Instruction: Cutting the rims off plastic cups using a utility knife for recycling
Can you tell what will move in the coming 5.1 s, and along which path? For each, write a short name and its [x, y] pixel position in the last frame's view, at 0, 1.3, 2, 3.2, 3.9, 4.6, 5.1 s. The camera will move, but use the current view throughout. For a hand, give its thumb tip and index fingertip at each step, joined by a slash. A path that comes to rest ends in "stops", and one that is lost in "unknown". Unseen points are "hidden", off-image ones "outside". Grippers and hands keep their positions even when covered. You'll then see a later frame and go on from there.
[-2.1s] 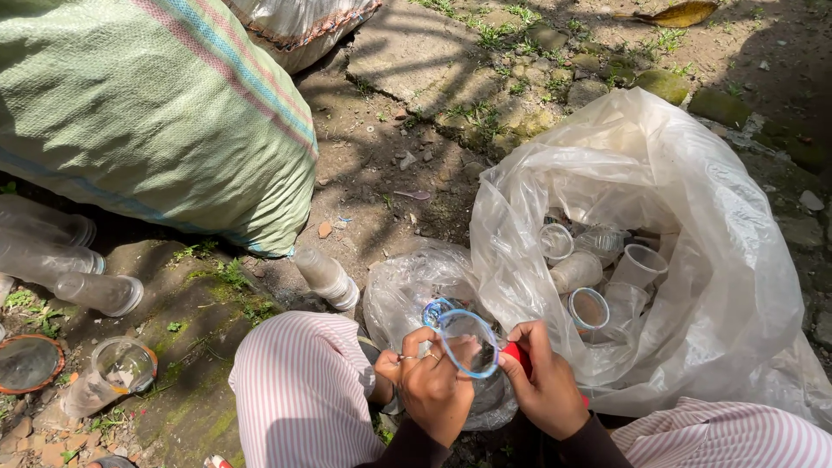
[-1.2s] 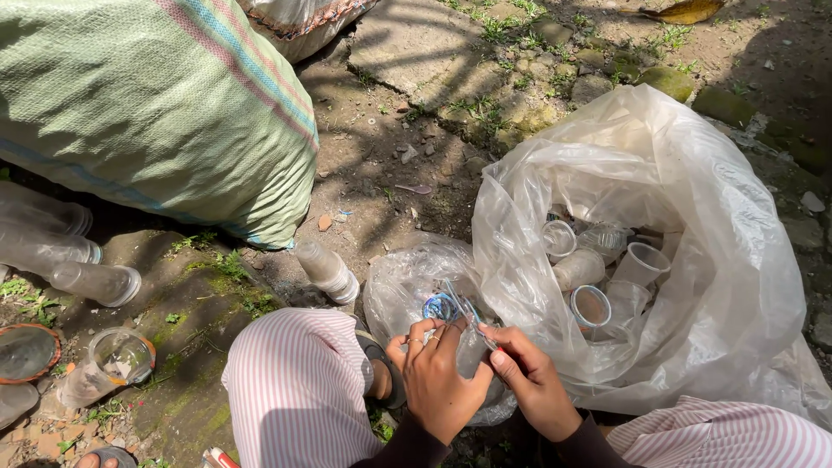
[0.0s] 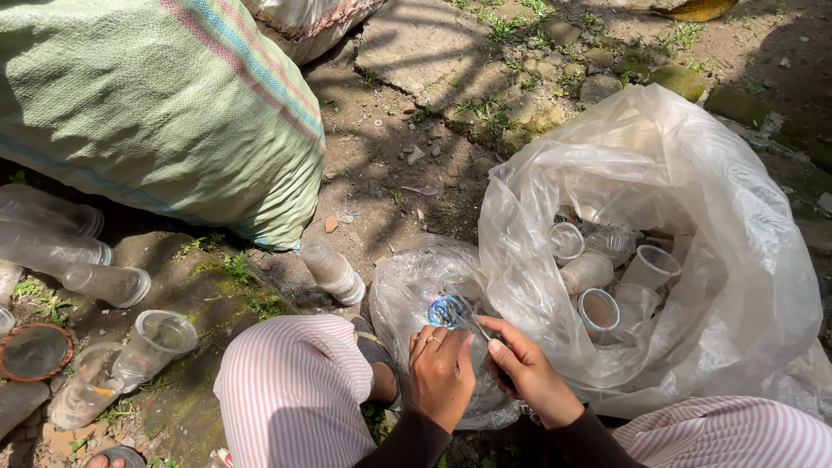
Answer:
red utility knife: [495, 356] [516, 376] [567, 344] [730, 369] [681, 322] [708, 268] [650, 288]
clear plastic cup with blue rim: [458, 335] [452, 347] [327, 257] [341, 257] [344, 270] [334, 264] [334, 264]
clear plastic cup with orange rim: hidden hidden hidden hidden hidden [625, 269] [580, 288]
small dirty clear cup: [324, 263] [324, 263] [230, 247] [353, 229] stops
left hand: [468, 341]/[470, 336] [462, 370]/[429, 319] [302, 240]/[290, 236] [325, 210]/[314, 205] [348, 249]/[329, 231] [484, 258]/[471, 221] [555, 330]/[536, 273]
right hand: [493, 348]/[477, 325] [500, 368]/[498, 356] [567, 307]/[557, 321] [752, 366]/[754, 309] [677, 286]/[666, 284] [673, 276]/[679, 281] [613, 295]/[627, 300]

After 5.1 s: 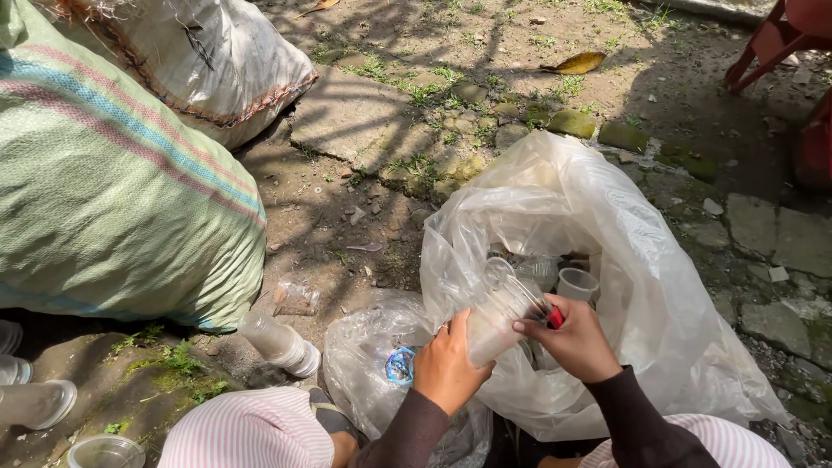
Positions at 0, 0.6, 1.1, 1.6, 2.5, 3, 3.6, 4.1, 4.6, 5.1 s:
red utility knife: [551, 315] [528, 349] [459, 380] [464, 405] [446, 416] [459, 424] [458, 391] [431, 393] [453, 419] [466, 414]
clear plastic cup with orange rim: [497, 322] [413, 389] [415, 418] [421, 417] [375, 406] [375, 406] [409, 383] [383, 389] [384, 386] [389, 391]
left hand: [483, 366]/[459, 313] [435, 408]/[394, 354] [429, 456]/[403, 395] [435, 457]/[392, 383] [404, 420]/[360, 378] [399, 423]/[360, 377] [416, 412]/[363, 384] [392, 397]/[392, 393] [400, 395]/[401, 395] [407, 405]/[409, 402]
right hand: [523, 325]/[535, 328] [493, 328]/[500, 343] [431, 389]/[439, 390] [438, 404]/[439, 396] [435, 411]/[426, 406] [427, 428]/[436, 413] [433, 385]/[443, 392] [426, 401]/[430, 394] [428, 419]/[438, 412] [427, 411]/[444, 412]

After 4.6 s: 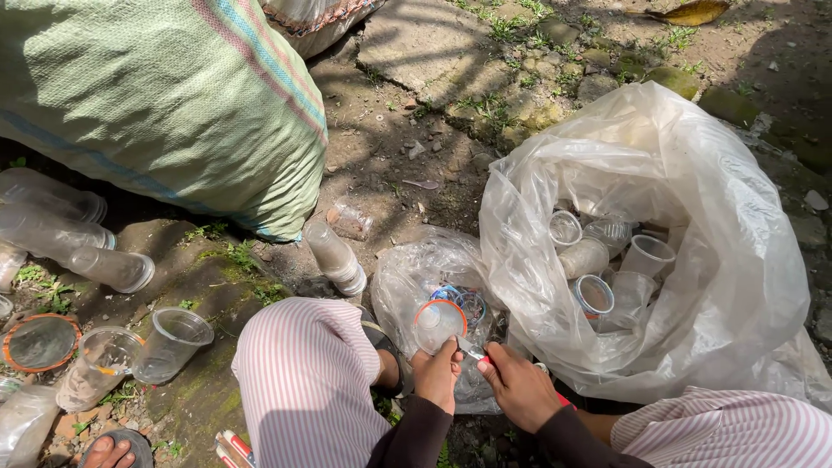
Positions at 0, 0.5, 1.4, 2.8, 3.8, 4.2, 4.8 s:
red utility knife: [507, 371] [520, 369] [524, 358] [510, 389] [499, 356] [507, 347] [536, 361]
clear plastic cup with orange rim: [438, 329] [441, 334] [442, 337] [435, 334] [462, 332] [465, 342] [458, 361]
left hand: [453, 339]/[454, 339] [457, 350]/[459, 347] [453, 357]/[451, 355] [441, 346]/[446, 363] [463, 347]/[460, 377] [474, 356]/[468, 355] [457, 343]/[448, 335]
right hand: [482, 366]/[491, 362] [481, 359]/[497, 363] [481, 353]/[492, 349] [473, 373]/[485, 373] [494, 365]/[483, 343] [491, 351]/[489, 331] [493, 357]/[510, 350]

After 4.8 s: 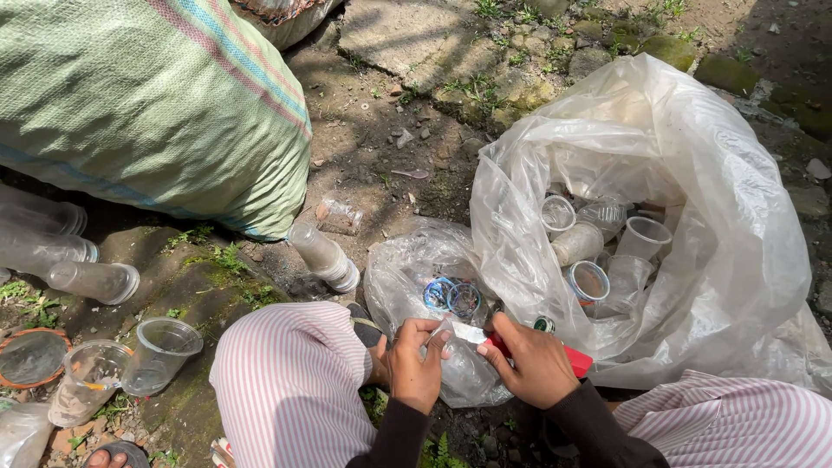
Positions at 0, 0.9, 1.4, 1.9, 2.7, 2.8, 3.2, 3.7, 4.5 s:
red utility knife: [526, 350] [527, 364] [537, 373] [521, 358] [504, 337] [506, 336] [515, 339] [549, 356] [551, 367]
clear plastic cup with orange rim: [449, 354] [449, 352] [461, 360] [456, 349] [467, 380] [469, 377] [456, 346] [441, 354] [447, 378]
left hand: [447, 335]/[438, 328] [434, 342]/[433, 341] [448, 347]/[444, 347] [445, 342]/[446, 341] [444, 338]/[449, 336] [454, 340]/[455, 331] [464, 352]/[438, 315] [460, 369]/[433, 317] [465, 404]/[470, 359]
right hand: [483, 348]/[501, 341] [473, 352]/[489, 349] [474, 340]/[491, 338] [472, 339]/[490, 337] [473, 339]/[478, 345] [479, 337]/[483, 342] [497, 347]/[493, 319] [503, 366]/[518, 346] [511, 393]/[505, 366]

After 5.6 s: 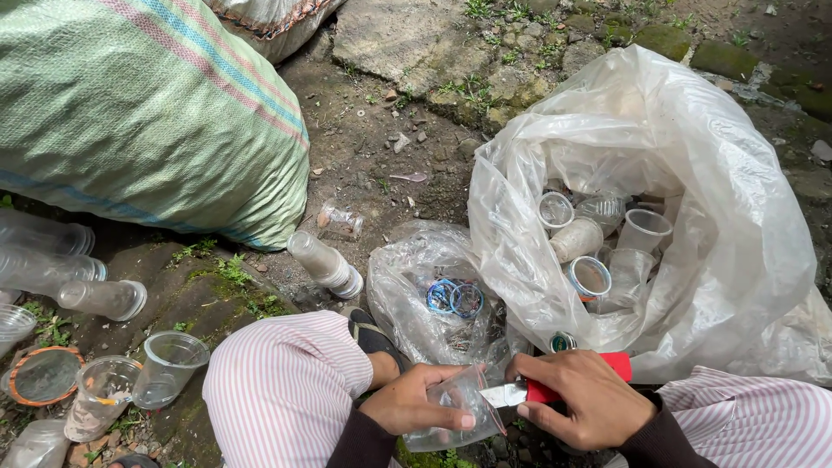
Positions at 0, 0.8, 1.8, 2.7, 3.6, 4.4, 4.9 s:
red utility knife: [559, 381] [557, 377] [516, 376] [517, 368] [532, 369] [533, 349] [571, 347]
clear plastic cup with orange rim: [455, 409] [469, 397] [462, 374] [456, 367] [433, 336] [440, 332] [448, 304]
left hand: [465, 421]/[480, 373] [468, 439]/[473, 395] [465, 393]/[463, 354] [480, 389]/[450, 314] [446, 351]/[443, 344] [450, 362]/[458, 347] [428, 392]/[421, 356]
right hand: [527, 411]/[519, 385] [500, 385]/[468, 347] [476, 393]/[462, 342] [470, 369]/[452, 338] [483, 363]/[468, 317] [477, 349]/[478, 296] [500, 327]/[485, 292]

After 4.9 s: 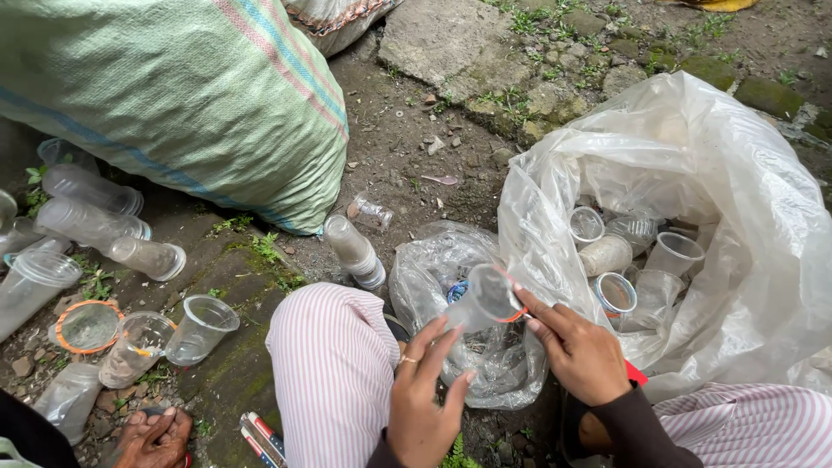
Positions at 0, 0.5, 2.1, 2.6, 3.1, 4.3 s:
red utility knife: [605, 355] [605, 342] [591, 346] [595, 347] [603, 352] [580, 354]
clear plastic cup with orange rim: [482, 299] [507, 279] [489, 284] [490, 286] [490, 284] [472, 291]
white, red and navy utility knife: [264, 441] [277, 451] [212, 413] [214, 406] [160, 419] outside
left hand: [460, 380]/[457, 344] [162, 412]/[165, 412] [234, 422]/[232, 424] [161, 397]/[161, 383] [133, 407]/[162, 405] [404, 335]/[404, 315]
right hand: [534, 327]/[521, 292] [559, 307]/[551, 275] [540, 319]/[528, 282] [537, 319]/[526, 283] [538, 318]/[527, 282] [516, 327]/[503, 290]

